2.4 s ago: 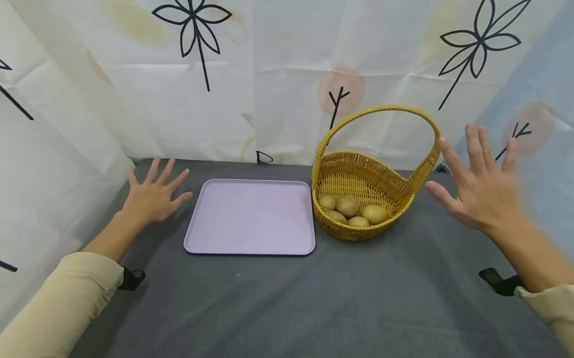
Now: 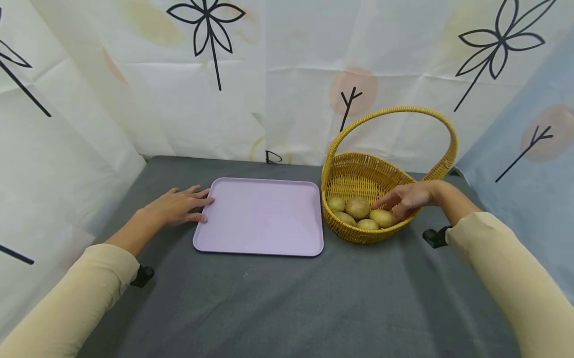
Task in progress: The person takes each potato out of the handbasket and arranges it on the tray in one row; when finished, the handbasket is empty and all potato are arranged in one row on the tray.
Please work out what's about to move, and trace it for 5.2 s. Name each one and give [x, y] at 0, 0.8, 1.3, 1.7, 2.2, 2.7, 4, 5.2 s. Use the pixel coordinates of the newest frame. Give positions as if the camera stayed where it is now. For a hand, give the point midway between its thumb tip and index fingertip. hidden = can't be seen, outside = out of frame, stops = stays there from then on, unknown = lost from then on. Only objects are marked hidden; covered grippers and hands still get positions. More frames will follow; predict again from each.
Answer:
oval yellow potato: [382, 218] [383, 218] [382, 212] [364, 204] [321, 210] [272, 220] [226, 233] [227, 232]
right hand: [380, 214] [381, 214] [380, 207] [366, 201] [320, 210] [270, 221] [235, 236] [368, 219]

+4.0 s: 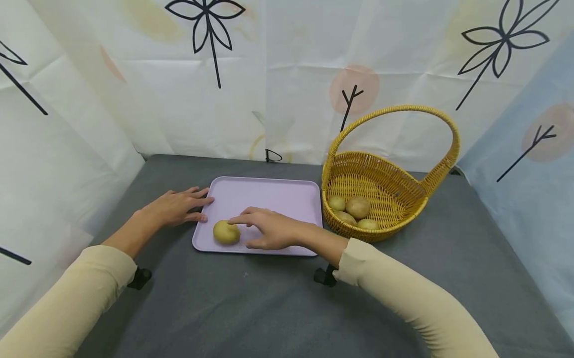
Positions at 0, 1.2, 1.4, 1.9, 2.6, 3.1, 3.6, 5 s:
small yellow potato: [369, 225] [369, 225] [369, 225] [369, 225] [369, 225] [377, 217] [358, 201] [248, 235]
right hand: [235, 236] [369, 219] [370, 222] [370, 225] [368, 227] [373, 218] [355, 203] [243, 238]

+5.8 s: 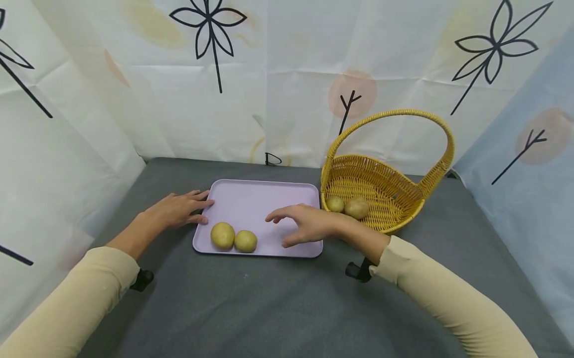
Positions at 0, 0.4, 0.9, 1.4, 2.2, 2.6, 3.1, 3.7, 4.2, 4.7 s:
large brownish potato: [357, 208] [357, 208] [357, 208] [357, 208] [356, 208] [355, 207] [357, 202] [359, 202] [325, 215] [286, 236]
right hand: [272, 233] [317, 216] [353, 193] [359, 192] [356, 205] [352, 204] [354, 200] [355, 198] [322, 217] [281, 239]

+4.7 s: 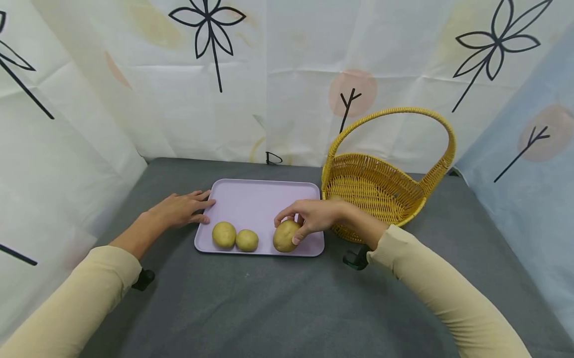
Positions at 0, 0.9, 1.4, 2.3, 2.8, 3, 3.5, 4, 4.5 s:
large brownish potato: [287, 236] [264, 237] stops
oblong brownish potato: [344, 219] [344, 219] [344, 219] [344, 219] [344, 219] [344, 219] [344, 218] [347, 216] [346, 205]
right hand: [283, 238] [263, 230] [272, 222] [347, 206] [342, 215] [341, 217] [344, 220] [344, 218] [343, 205]

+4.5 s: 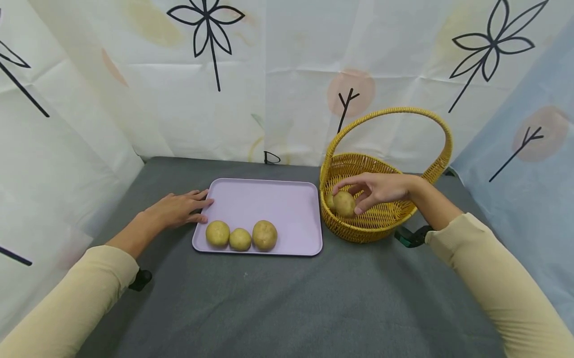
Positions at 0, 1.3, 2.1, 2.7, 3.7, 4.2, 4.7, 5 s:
oblong brownish potato: [344, 204] [286, 234] [285, 239] [295, 236] stops
right hand: [341, 205] [282, 231] [281, 236] [324, 204] [334, 196] [332, 200] [332, 202] [334, 197]

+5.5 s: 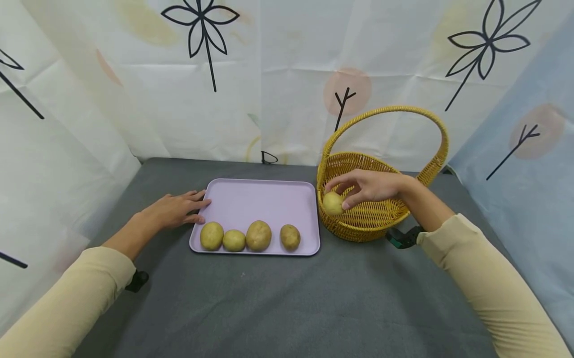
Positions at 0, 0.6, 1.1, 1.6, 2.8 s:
round pale yellow potato: [333, 204] [316, 227] [310, 237] [311, 240] [301, 238]
right hand: [332, 201] [314, 225] [308, 237] stops

